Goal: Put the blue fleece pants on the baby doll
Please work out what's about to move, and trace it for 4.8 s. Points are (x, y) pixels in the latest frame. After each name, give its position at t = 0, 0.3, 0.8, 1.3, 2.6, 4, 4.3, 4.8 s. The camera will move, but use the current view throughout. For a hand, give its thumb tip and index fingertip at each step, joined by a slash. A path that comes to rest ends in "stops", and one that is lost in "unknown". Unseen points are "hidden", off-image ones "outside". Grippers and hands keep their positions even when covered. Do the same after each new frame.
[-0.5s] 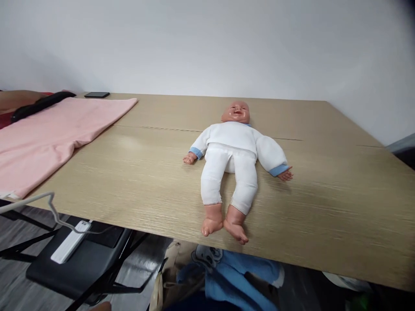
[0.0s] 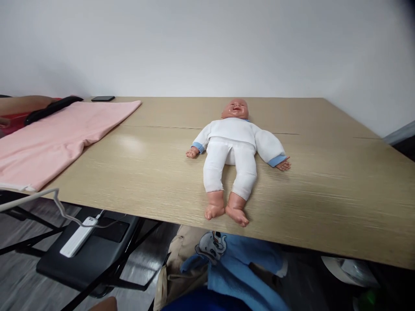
blue fleece pants with elephant patch: (239, 268) (239, 268) (235, 272) (237, 283) (232, 276) (231, 227) (229, 225) (234, 214)

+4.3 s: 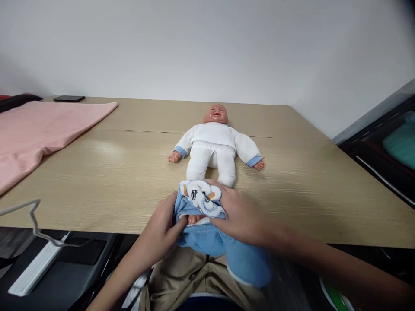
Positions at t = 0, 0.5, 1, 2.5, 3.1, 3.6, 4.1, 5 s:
blue fleece pants with elephant patch: (214, 227) (217, 209) (218, 197) (243, 189) (241, 187) (240, 183) (239, 197) (235, 213)
left hand: (189, 212)/(192, 198) (188, 202)/(197, 188) (185, 196)/(188, 180) unknown
right hand: (209, 216)/(197, 186) (215, 203)/(216, 197) (217, 196)/(209, 179) (260, 183)/(243, 181) (253, 175)/(240, 183) (247, 192)/(240, 178) (253, 203)/(242, 197) (250, 218)/(236, 205)

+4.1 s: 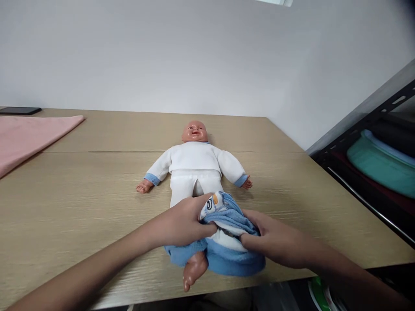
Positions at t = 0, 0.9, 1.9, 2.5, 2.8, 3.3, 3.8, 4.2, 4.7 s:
blue fleece pants with elephant patch: (222, 238) (220, 255) (210, 229) (203, 227) (201, 229) (201, 216) (195, 195) (203, 197) (203, 191)
left hand: (213, 229)/(221, 219) (204, 260)/(217, 223) (211, 231)/(219, 222) (176, 226)/(179, 203) (173, 234)/(170, 229) (173, 202)/(168, 202) (177, 169)/(172, 170) (185, 178)/(179, 179) (187, 163)/(183, 169)
right hand: (238, 245)/(226, 235) (237, 259)/(221, 241) (234, 230)/(228, 217) (237, 222)/(232, 215) (227, 203)/(226, 203) (216, 193)/(220, 194) (212, 176)/(216, 178) (219, 173)/(224, 178) (216, 163)/(219, 168)

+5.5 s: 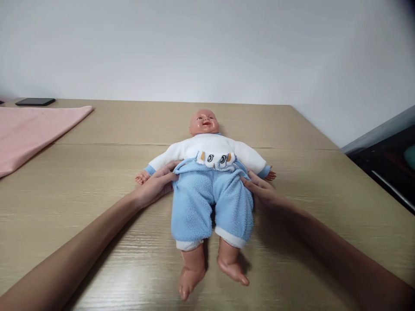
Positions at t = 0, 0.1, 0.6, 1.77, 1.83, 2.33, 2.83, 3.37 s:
blue fleece pants with elephant patch: (212, 195) (212, 195) (213, 202) (213, 196) (212, 196) (209, 185) (209, 189) (213, 204)
left hand: (184, 178)/(189, 167) (184, 176)/(189, 168) (189, 176)/(184, 175) (179, 196)/(189, 173) (180, 194)/(189, 173) unknown
right hand: (239, 176)/(228, 171) (239, 175)/(229, 169) (244, 175)/(243, 181) (249, 196)/(240, 178) (245, 197)/(238, 178) (245, 169)/(230, 164) (243, 172)/(232, 166) (245, 198)/(233, 173)

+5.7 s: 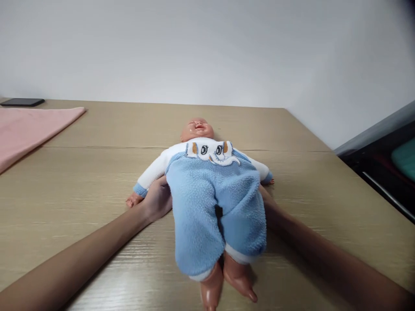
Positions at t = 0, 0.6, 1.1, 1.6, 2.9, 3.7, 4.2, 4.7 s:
baby doll in white outfit: (210, 168) (206, 171) (203, 172) (197, 170) (197, 179) (203, 177) stops
blue fleece pants with elephant patch: (217, 203) (209, 205) (205, 206) (201, 204) (183, 207) (205, 208) (205, 208) (208, 209)
right hand: (244, 174)/(233, 178) (250, 182)/(240, 176) (232, 170)/(232, 172) (206, 147)/(205, 140) (180, 155)/(161, 159) (176, 142)/(181, 146) (180, 141)/(182, 142) (176, 142)/(179, 140)

